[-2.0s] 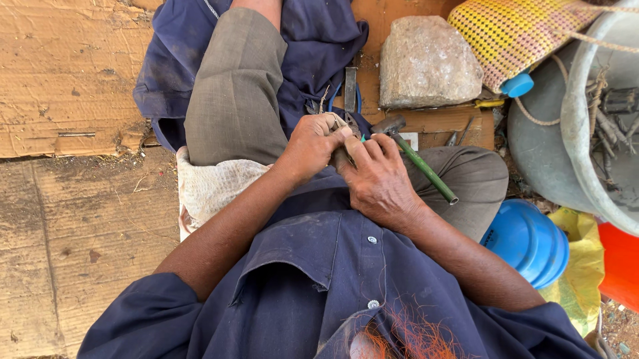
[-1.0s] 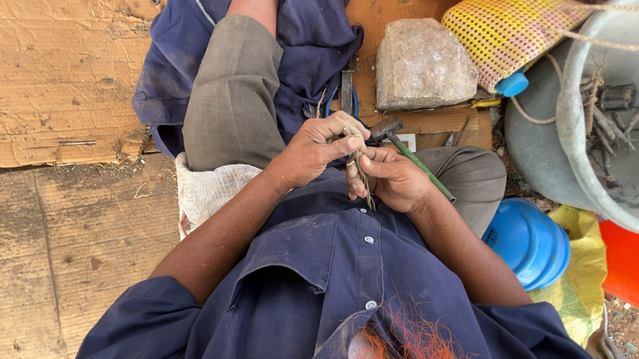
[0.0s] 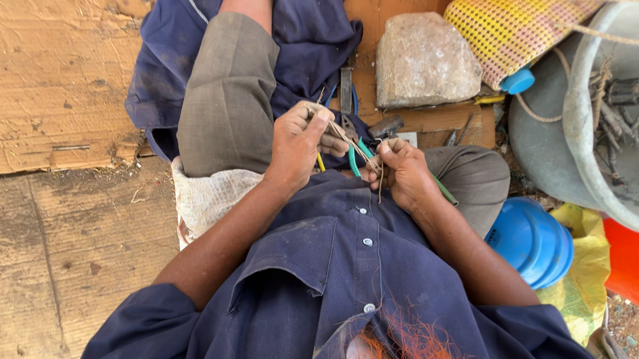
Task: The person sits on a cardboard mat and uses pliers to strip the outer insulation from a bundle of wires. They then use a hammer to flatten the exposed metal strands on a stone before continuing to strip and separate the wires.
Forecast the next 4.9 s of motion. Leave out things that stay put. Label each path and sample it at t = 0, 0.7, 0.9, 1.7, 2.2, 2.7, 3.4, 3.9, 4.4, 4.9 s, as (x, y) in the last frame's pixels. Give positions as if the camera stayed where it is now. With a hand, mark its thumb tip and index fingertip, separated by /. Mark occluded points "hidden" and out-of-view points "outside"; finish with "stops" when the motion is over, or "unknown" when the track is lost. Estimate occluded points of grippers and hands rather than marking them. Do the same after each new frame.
bundle of loose wire strands: (347, 141) (347, 126) (344, 121) (350, 132) (349, 137) (349, 138) (367, 157) (359, 159) (359, 152) (358, 149)
left hand: (324, 110)/(331, 117) (320, 99)/(331, 103) (325, 99)/(329, 104) (325, 118)/(334, 120) (327, 119)/(350, 129) (350, 137)/(366, 135) (367, 157)/(379, 167) (360, 152)/(365, 154) (357, 145)/(360, 147) (358, 144)/(356, 146)
right hand: (384, 140)/(380, 147) outside (409, 70)/(403, 76) (390, 155)/(380, 147) (385, 163)/(369, 161) (378, 154)/(377, 151) (379, 136)/(378, 140) (378, 136)/(374, 141) (379, 134)/(375, 141) (373, 135)/(374, 138)

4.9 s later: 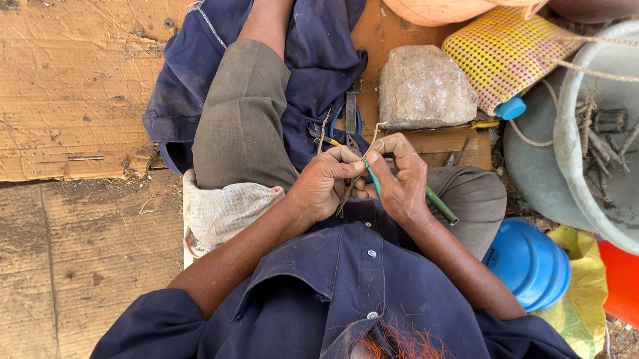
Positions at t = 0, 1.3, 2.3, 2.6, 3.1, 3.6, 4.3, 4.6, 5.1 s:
bundle of loose wire strands: (359, 165) (356, 164) (357, 164) (351, 137) (357, 144) (350, 140) (363, 152) (365, 159) (360, 161)
left hand: (360, 159)/(358, 161) (354, 158)/(362, 159) (351, 149)/(355, 156) (344, 147)/(353, 152) (348, 153)/(352, 144) (340, 149)/(339, 140) (354, 157)/(356, 153) (358, 165)/(358, 166) (359, 160)/(360, 167)
right hand: (373, 151)/(374, 154) (357, 155)/(360, 154) (379, 151)/(373, 154) (479, 72)/(472, 78) (384, 141)/(377, 126) (379, 157)/(372, 141) (375, 141)/(372, 146) (377, 146)/(380, 146) (369, 160)/(369, 153)

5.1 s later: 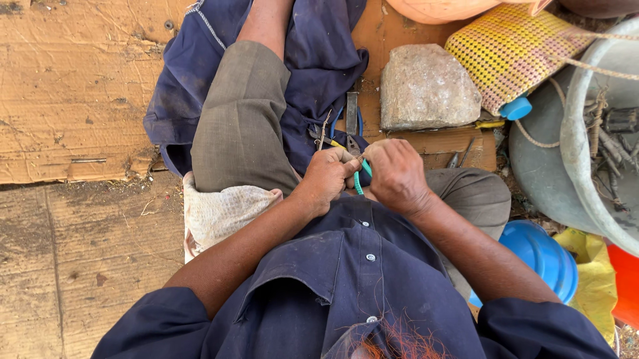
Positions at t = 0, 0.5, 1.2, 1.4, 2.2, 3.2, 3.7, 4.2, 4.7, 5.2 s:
bundle of loose wire strands: (359, 160) (343, 20) hidden hidden hidden hidden hidden hidden hidden hidden
twisted wire cable piece: (323, 135) (323, 135) (330, 142) (348, 133) (405, 223) hidden outside (433, 298) (403, 297) (364, 262)
green-handled pliers: (360, 165) (360, 165) (360, 165) (362, 162) (373, 171) (450, 252) (443, 240) (420, 198) (435, 182) (433, 183)
left hand: (359, 159)/(360, 165) (360, 17)/(355, 34) (330, 133)/(325, 128) (346, 123)/(351, 119) (330, 166)/(340, 161) (372, 192)/(390, 176) (364, 187)/(380, 165) (360, 165)/(372, 149) (364, 168)/(379, 170) (345, 170)/(349, 165)
right hand: (369, 158)/(368, 152) outside (372, 158)/(371, 145) (361, 184)/(372, 169) (369, 196)/(364, 187) (434, 267)/(409, 238) (423, 264)/(420, 258) (397, 211)/(405, 199) (423, 194)/(437, 185) (447, 197)/(447, 182)

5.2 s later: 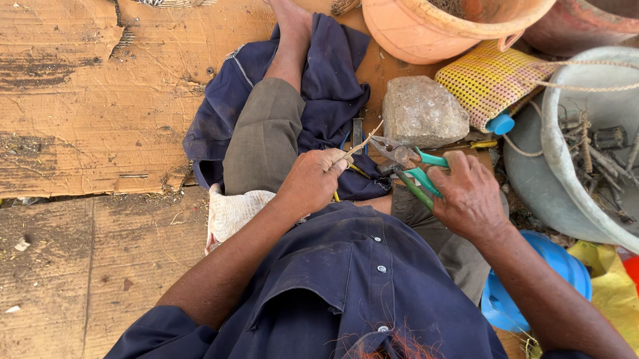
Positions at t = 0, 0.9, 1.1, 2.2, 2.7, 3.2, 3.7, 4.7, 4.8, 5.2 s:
twisted wire cable piece: (339, 162) (329, 161) (327, 162) (347, 155) (338, 159) (341, 155) (338, 153) (343, 147) (345, 149) (347, 158)
green-handled pliers: (413, 163) (396, 167) (396, 170) (392, 185) (391, 190) (392, 193) (392, 191) (397, 173) (402, 168) (392, 151)
left hand: (345, 163)/(349, 163) (333, 154)/(348, 151) (331, 156)/(347, 152) (345, 162)/(360, 155) (342, 164)/(356, 153) (342, 161)/(355, 150) (339, 160)/(350, 148) (343, 156)/(347, 147) (343, 156)/(348, 151) (348, 158)/(358, 162)
right hand: (434, 188)/(432, 173) (398, 194)/(398, 168) (393, 197)/(393, 178) (410, 217)/(401, 230) (412, 219)/(397, 229) (413, 223)/(401, 234) (418, 225)/(405, 238) (397, 201)/(406, 188) (400, 196)/(414, 186) (394, 190)/(398, 176)

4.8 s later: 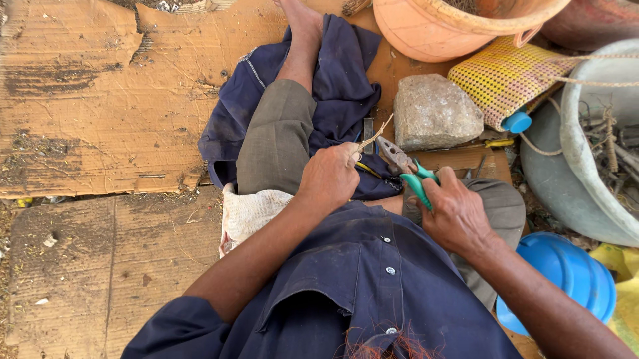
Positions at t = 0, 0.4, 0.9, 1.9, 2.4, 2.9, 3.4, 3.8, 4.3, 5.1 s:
twisted wire cable piece: (353, 153) (356, 161) (349, 156) (344, 176) (352, 174) (360, 177) (355, 178) (364, 171) (356, 178) (349, 176)
green-handled pliers: (411, 173) (402, 156) (393, 188) (390, 196) (397, 198) (394, 200) (395, 197) (402, 195) (393, 198) (390, 192)
left hand: (352, 160)/(357, 155) (356, 161)/(367, 165) (350, 157)/(360, 150) (364, 133)/(360, 156) (371, 133)/(370, 158) (362, 122)/(368, 143) (370, 129)/(369, 151) (367, 150)/(374, 160) (366, 160)/(364, 168) (355, 158)/(359, 164)
right hand: (410, 201)/(424, 191) (403, 195)/(407, 182) (393, 216)/(397, 208) (392, 226)/(399, 217) (398, 229)/(408, 226) (397, 229)/(398, 236) (393, 226)/(401, 215) (398, 222)/(402, 212) (394, 226)/(403, 211) (389, 220)/(393, 216)

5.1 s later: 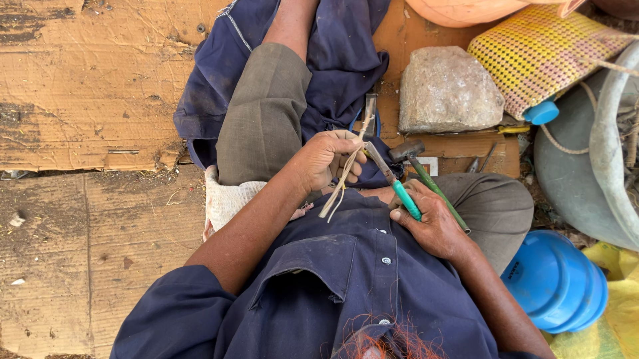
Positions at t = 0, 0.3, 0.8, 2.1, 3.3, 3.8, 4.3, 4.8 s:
twisted wire cable piece: (349, 162) (347, 157) (327, 120) (340, 149) (340, 148) (331, 153) (332, 148) (355, 159)
green-handled pliers: (394, 183) (377, 185) outside (390, 177) (387, 176) (377, 166) (381, 168) (377, 184)
left hand: (358, 141)/(361, 148) (353, 137)/(355, 140) (326, 107)/(334, 109) (348, 153)/(345, 149) (345, 155)/(337, 158) (337, 168)/(338, 160) (337, 150)/(331, 150) (353, 163)/(356, 175)
right hand: (391, 215)/(395, 209) (378, 216)/(383, 208) (527, 25)/(544, 20) (385, 210)/(386, 201) (381, 211)/(386, 209) (376, 196)/(389, 190) (382, 200)/(385, 197) (378, 173)/(374, 167)

